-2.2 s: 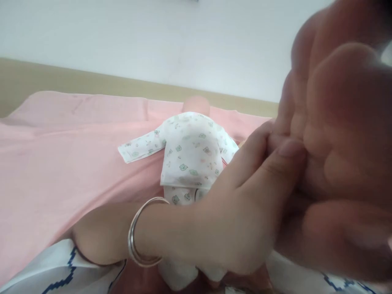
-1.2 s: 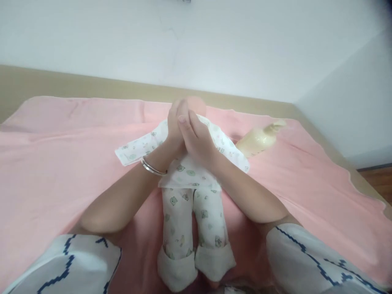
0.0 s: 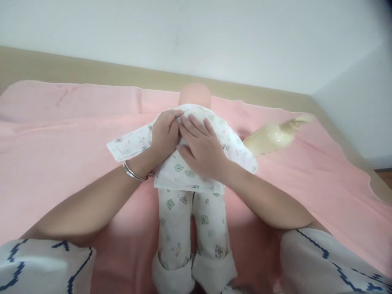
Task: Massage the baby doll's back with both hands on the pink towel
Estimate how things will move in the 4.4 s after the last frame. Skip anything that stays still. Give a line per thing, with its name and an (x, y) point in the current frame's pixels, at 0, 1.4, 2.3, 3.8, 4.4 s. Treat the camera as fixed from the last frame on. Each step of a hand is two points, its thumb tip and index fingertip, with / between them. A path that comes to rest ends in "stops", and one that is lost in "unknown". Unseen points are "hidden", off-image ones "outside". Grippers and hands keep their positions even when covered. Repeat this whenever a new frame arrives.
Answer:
left hand: (174, 121)/(184, 116) (174, 122)/(182, 115) (195, 138)/(196, 121) (182, 122)/(187, 112) (194, 138)/(193, 120)
right hand: (181, 145)/(177, 125) (189, 130)/(194, 108) (202, 120)/(205, 109) (187, 144)/(184, 128) (197, 123)/(203, 108)

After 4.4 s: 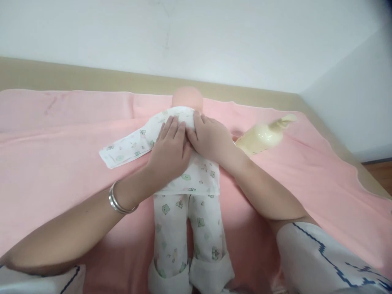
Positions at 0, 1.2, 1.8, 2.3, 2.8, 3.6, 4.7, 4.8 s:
left hand: (187, 142)/(186, 125) (191, 141)/(183, 121) (181, 127)/(178, 117) (181, 128)/(179, 117) (184, 138)/(178, 122) (179, 126)/(177, 119) (179, 129)/(180, 117) (179, 129)/(180, 117)
right hand: (190, 127)/(196, 112) (192, 126)/(200, 131) (188, 139)/(191, 129) (191, 131)/(195, 120) (192, 132)/(194, 121) (188, 138)/(193, 125) (185, 140)/(189, 121) (188, 132)/(194, 118)

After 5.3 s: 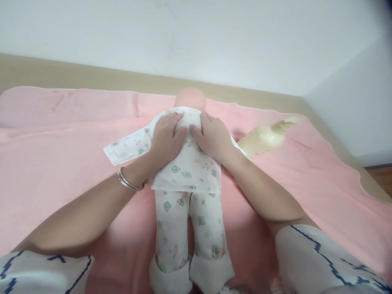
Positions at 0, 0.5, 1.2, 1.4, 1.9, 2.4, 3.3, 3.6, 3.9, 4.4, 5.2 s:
left hand: (183, 127)/(183, 116) (187, 132)/(181, 119) (192, 138)/(184, 118) (188, 132)/(180, 115) (185, 126)/(181, 114) (187, 143)/(196, 125) (187, 144)/(187, 123) (184, 142)/(187, 121) (182, 141)/(187, 121) (181, 133)/(182, 117) (187, 143)/(187, 124)
right hand: (193, 125)/(198, 123) (193, 125)/(198, 122) (200, 132)/(202, 137) (197, 142)/(197, 131) (190, 133)/(194, 118) (193, 130)/(193, 113) (191, 126)/(189, 112) (191, 128)/(188, 114) (192, 128)/(190, 112) (190, 132)/(189, 115) (194, 131)/(185, 117)

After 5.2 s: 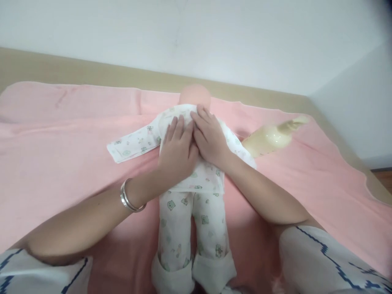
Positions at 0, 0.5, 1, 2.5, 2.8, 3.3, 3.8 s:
left hand: (191, 142)/(191, 122) (191, 140)/(193, 118) (182, 126)/(187, 115) (183, 130)/(186, 115) stops
right hand: (198, 129)/(189, 115) (197, 129)/(189, 117) (184, 150)/(179, 127) (201, 130)/(191, 113) (193, 136)/(186, 118) (192, 138)/(183, 123) (192, 137)/(181, 126)

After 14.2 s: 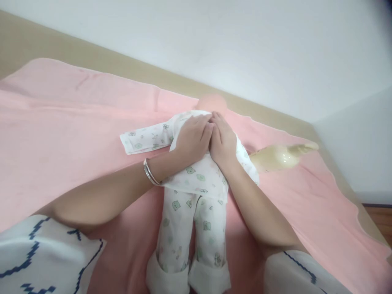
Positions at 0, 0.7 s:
left hand: (210, 123)/(215, 120) (197, 125)/(204, 122)
right hand: (215, 124)/(204, 118) (202, 138)/(197, 124)

